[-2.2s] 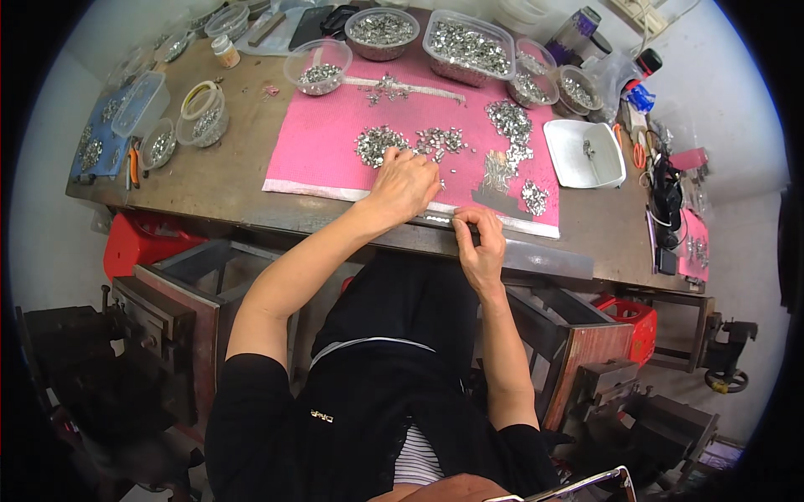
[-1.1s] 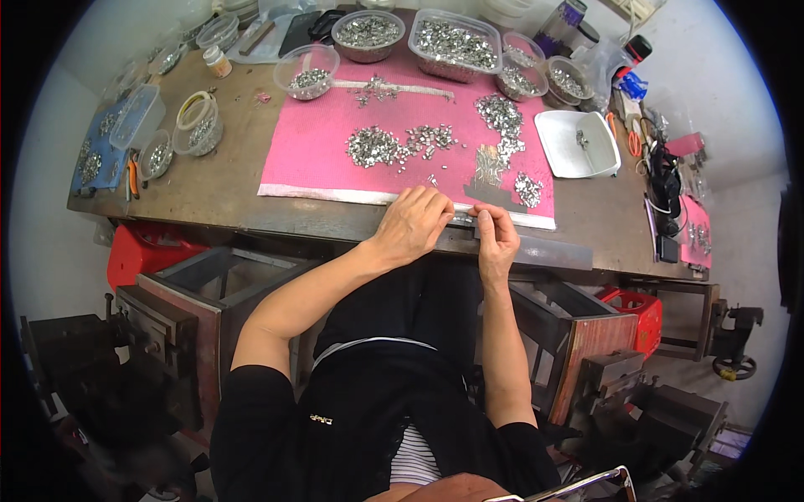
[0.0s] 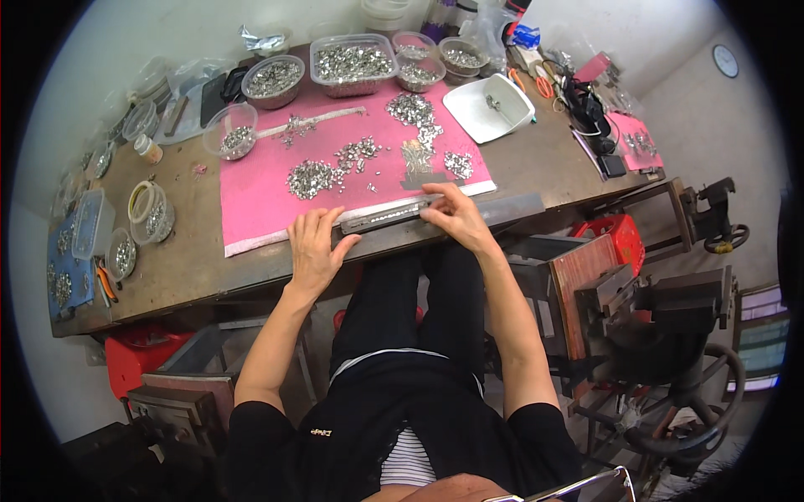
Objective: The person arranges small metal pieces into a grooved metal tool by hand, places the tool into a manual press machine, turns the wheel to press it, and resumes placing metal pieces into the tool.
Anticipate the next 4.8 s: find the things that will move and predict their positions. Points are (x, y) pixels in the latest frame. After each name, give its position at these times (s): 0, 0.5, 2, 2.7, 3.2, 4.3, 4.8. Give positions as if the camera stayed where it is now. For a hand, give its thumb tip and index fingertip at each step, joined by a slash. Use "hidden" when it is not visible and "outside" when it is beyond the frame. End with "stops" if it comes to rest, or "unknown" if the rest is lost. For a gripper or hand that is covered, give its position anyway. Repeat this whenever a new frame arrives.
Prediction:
long grooved dark metal tool: (387, 216) (556, 248) (629, 301) (628, 301) (627, 300) (619, 301) (581, 269)
large dark press handwheel: (678, 402) (678, 402) (686, 402) (684, 406) (685, 404) (681, 409) (690, 381)
short silver linked metal strip: (389, 215) (503, 239) (614, 304) hidden hidden hidden (581, 271)
left hand: (355, 237)/(340, 210) (459, 226)/(465, 210) (585, 335)/(612, 290) unknown
right hand: (423, 213)/(425, 193) (521, 272)/(538, 247) (660, 444)/(659, 451) (724, 424)/(718, 430) (704, 434)/(703, 439) unknown

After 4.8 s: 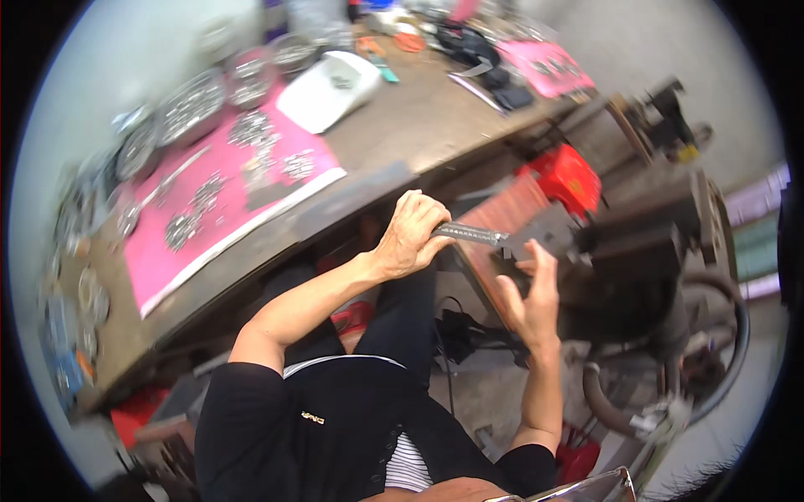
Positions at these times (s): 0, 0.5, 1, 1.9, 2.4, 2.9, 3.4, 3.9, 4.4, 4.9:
long grooved dark metal tool: (462, 233) (264, 241) (263, 233) (247, 241) (253, 236) stops
short silver linked metal strip: (469, 233) (280, 237) hidden hidden (317, 134) (343, 84) stops
left hand: (450, 242)/(448, 222) (257, 259)/(241, 249) (254, 247)/(245, 233) (242, 260)/(225, 244) (249, 254)/(227, 232) (293, 178)/(295, 171) (297, 174)/(294, 171) (255, 228)/(251, 226) (259, 233)/(254, 229) (293, 173)/(294, 169)
right hand: (504, 277)/(531, 241) (305, 227)/(292, 214) (284, 235)/(280, 202) (279, 221)/(270, 207) (302, 135)/(300, 123) (317, 184)/(312, 181) (316, 187)/(315, 183) stops

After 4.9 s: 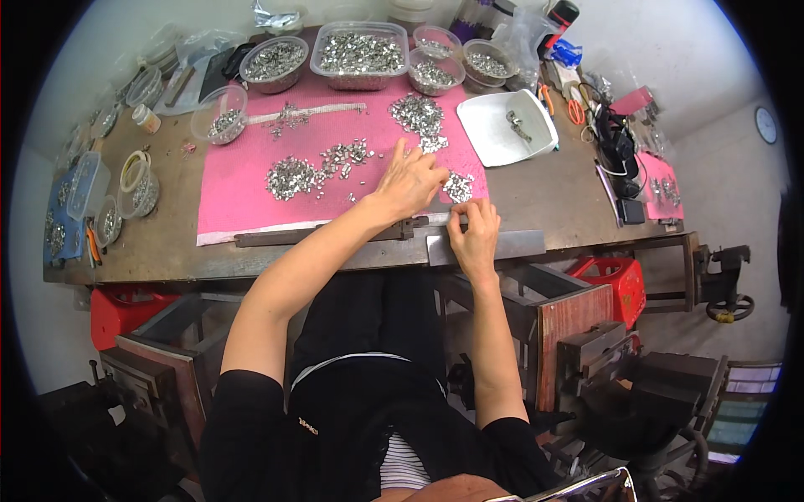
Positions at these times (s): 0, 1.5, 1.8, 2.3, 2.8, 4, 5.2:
left hand: (437, 183)/(441, 179) (379, 228)/(378, 221) (378, 229)/(381, 222) (391, 228)/(385, 213) (369, 226)/(371, 218) (358, 226)/(363, 220) (308, 352)/(312, 341)
right hand: (454, 214)/(458, 212) (399, 230)/(398, 220) (402, 236)/(397, 224) (443, 162)/(443, 162) (439, 160)/(440, 159) (426, 200)/(433, 196) (406, 209)/(405, 206)

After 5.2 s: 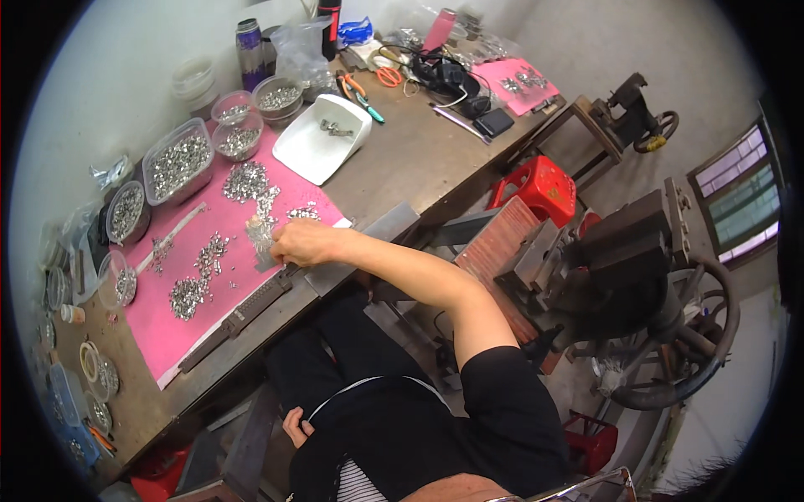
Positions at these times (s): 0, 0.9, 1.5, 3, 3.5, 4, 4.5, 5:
long grooved dark metal tool: (263, 299) (263, 299) (263, 299) (255, 306) (251, 308) stops
left hand: (303, 421)/(298, 410) (287, 393)/(280, 381) (307, 370)/(298, 359) (258, 322)/(238, 311) stops
right hand: (285, 263)/(283, 260) (280, 261)/(279, 259) (302, 233)/(303, 230) (290, 277)/(284, 275) stops

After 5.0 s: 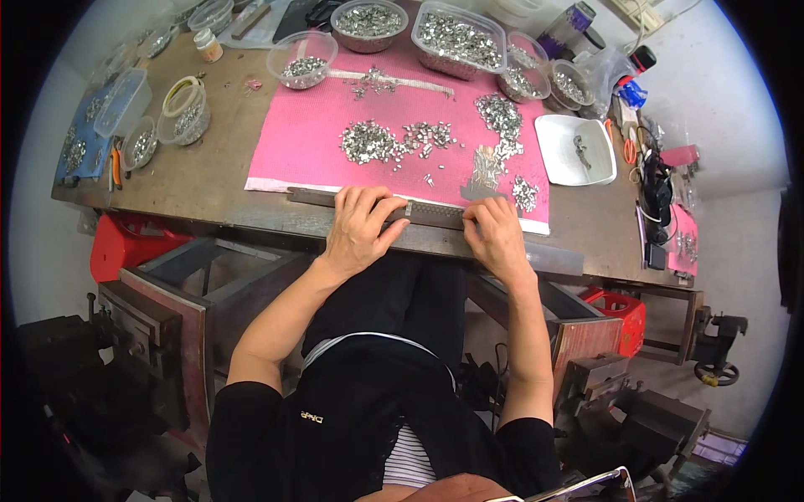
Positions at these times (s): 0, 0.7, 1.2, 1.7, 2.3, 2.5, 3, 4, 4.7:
left hand: (401, 223)/(401, 202) (402, 223)/(402, 203) (403, 224)/(403, 203) (403, 224)/(402, 203) (402, 221)/(403, 201) (401, 222)/(400, 201) (421, 223)/(419, 203) (400, 222)/(400, 203) (402, 223)/(402, 203)

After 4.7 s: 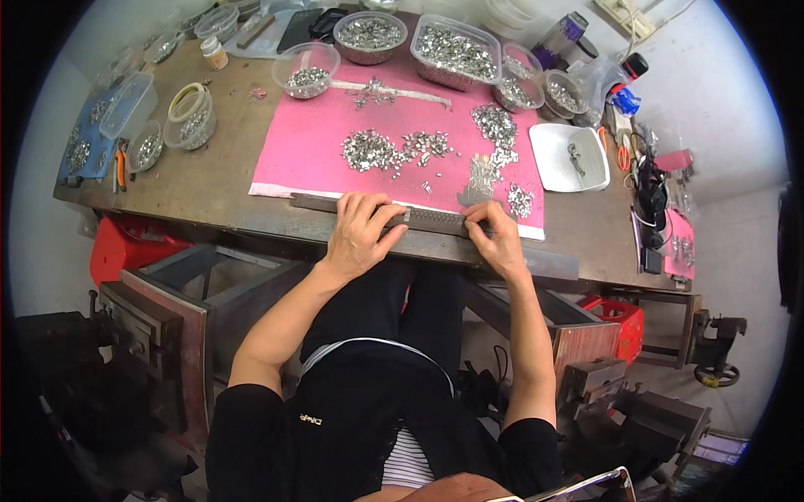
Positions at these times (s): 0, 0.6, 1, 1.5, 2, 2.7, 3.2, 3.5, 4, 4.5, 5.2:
long grooved dark metal tool: (430, 221) (429, 221) (412, 220) stops
left hand: (401, 229)/(400, 209) (399, 227)/(398, 210) (390, 179)/(387, 174) (394, 180)/(392, 177) (394, 182)/(391, 180) (408, 216)/(406, 210) (412, 220)/(416, 212) (415, 218)/(414, 209) (378, 172)/(379, 167) (386, 168)/(384, 163) (386, 172)/(385, 168)
right hand: (470, 225)/(474, 221) (468, 223)/(472, 219) (406, 176)/(400, 172) (425, 198)/(427, 193) (426, 218)/(426, 213) (401, 164)/(411, 164) (409, 165)/(414, 165) (432, 208)/(437, 203) (428, 223)/(428, 217) (398, 173)/(399, 169) (407, 171)/(409, 168)

